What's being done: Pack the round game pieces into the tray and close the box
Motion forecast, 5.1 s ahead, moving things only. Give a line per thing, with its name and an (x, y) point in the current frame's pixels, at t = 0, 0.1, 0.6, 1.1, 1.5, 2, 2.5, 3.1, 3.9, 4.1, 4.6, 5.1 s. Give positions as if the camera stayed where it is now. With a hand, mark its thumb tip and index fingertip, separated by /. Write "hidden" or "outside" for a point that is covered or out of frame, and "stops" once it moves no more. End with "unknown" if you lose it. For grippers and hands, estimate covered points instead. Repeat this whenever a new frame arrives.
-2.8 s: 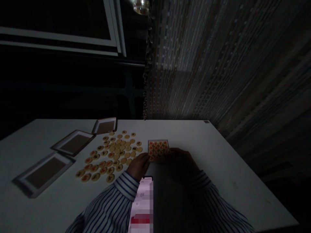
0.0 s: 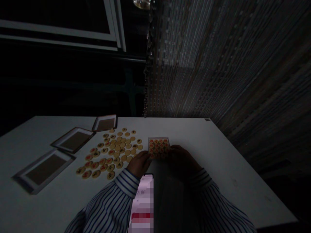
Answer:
left hand: (149, 160)/(151, 155) (150, 160)/(152, 155) (150, 160)/(152, 155) (146, 155)/(148, 150) (132, 150)/(132, 146) (110, 156)/(111, 152) (101, 167)/(101, 162) (109, 178)/(105, 172) (112, 178)/(108, 174) (112, 178)/(109, 173) (112, 177)/(109, 173) (113, 176)/(110, 168)
right hand: (170, 158)/(166, 152) (169, 158)/(166, 152) (169, 157)/(166, 154) (177, 151)/(175, 149) (178, 150)/(176, 149) (176, 149)/(174, 150) (170, 148)/(168, 146) (142, 153)/(139, 154) (127, 166)/(124, 163) (126, 167)/(123, 163) (127, 168)/(124, 164) (132, 167)/(129, 162)

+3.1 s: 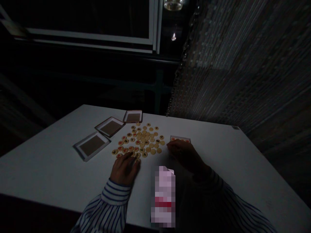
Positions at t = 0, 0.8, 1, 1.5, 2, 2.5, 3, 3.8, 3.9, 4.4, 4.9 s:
round wooden game piece: (138, 161) (138, 161) (138, 161) (138, 161) (139, 158) (148, 154) (157, 152) (166, 150) (167, 149) (173, 146) (176, 147)
left hand: (137, 163)/(135, 157) (138, 164)/(136, 160) (139, 164)/(136, 160) (138, 163)/(136, 159) (140, 162)/(139, 155) (148, 158)/(146, 151) (157, 156)/(157, 148) (166, 153)/(167, 147) (167, 152)/(168, 146) (173, 148)/(173, 143) (174, 150)/(175, 146)
right hand: (170, 147)/(167, 148) (154, 156)/(151, 153) (154, 157)/(151, 154) (154, 158)/(151, 154) (159, 158)/(155, 153) (168, 152)/(165, 149) (179, 151)/(176, 149) (186, 151)/(183, 148) (186, 150)/(183, 148) (190, 150)/(186, 147) (191, 149)/(186, 147)

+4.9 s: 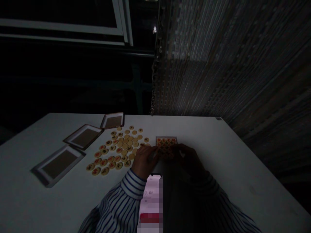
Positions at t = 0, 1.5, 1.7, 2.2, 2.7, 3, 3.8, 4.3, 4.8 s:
round wooden game piece: (160, 150) (162, 151) (162, 151) (164, 151) (169, 152) (169, 152) hidden hidden hidden
left hand: (158, 154)/(159, 149) (159, 153)/(161, 151) (159, 153)/(161, 151) (156, 153)/(158, 150) (151, 152)/(152, 149) stops
right hand: (175, 150)/(171, 149) (166, 155)/(162, 153) (165, 156)/(162, 153) (167, 155)/(164, 153) (171, 154)/(170, 149) stops

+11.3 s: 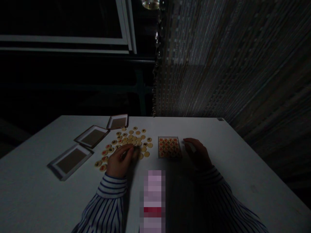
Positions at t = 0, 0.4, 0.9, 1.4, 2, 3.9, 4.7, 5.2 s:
round wooden game piece: hidden (132, 161) (132, 161) (132, 161) (132, 161) (139, 156) (153, 150) (160, 146)
left hand: (132, 149)/(133, 147) (120, 155)/(121, 151) (125, 160)/(125, 156) (131, 164)/(127, 159) (132, 164)/(129, 160) (139, 160)/(138, 152) (153, 152)/(153, 145) (160, 149)/(160, 144)
right hand: (186, 144)/(184, 141) (183, 146)/(181, 142) (171, 146)/(168, 142) (149, 154)/(146, 152) (144, 159)/(140, 155) (161, 149)/(158, 146) (172, 147)/(169, 145) (171, 148)/(168, 146)

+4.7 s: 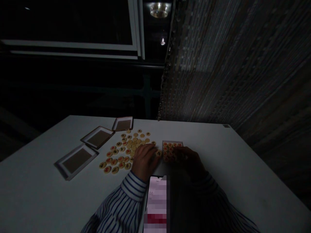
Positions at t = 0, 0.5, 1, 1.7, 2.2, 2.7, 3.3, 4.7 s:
round wooden game piece: (158, 154) (165, 151) (167, 155) stops
left hand: (158, 156)/(159, 150) (165, 154)/(165, 149) (167, 158)/(167, 153) (166, 156)/(167, 154) stops

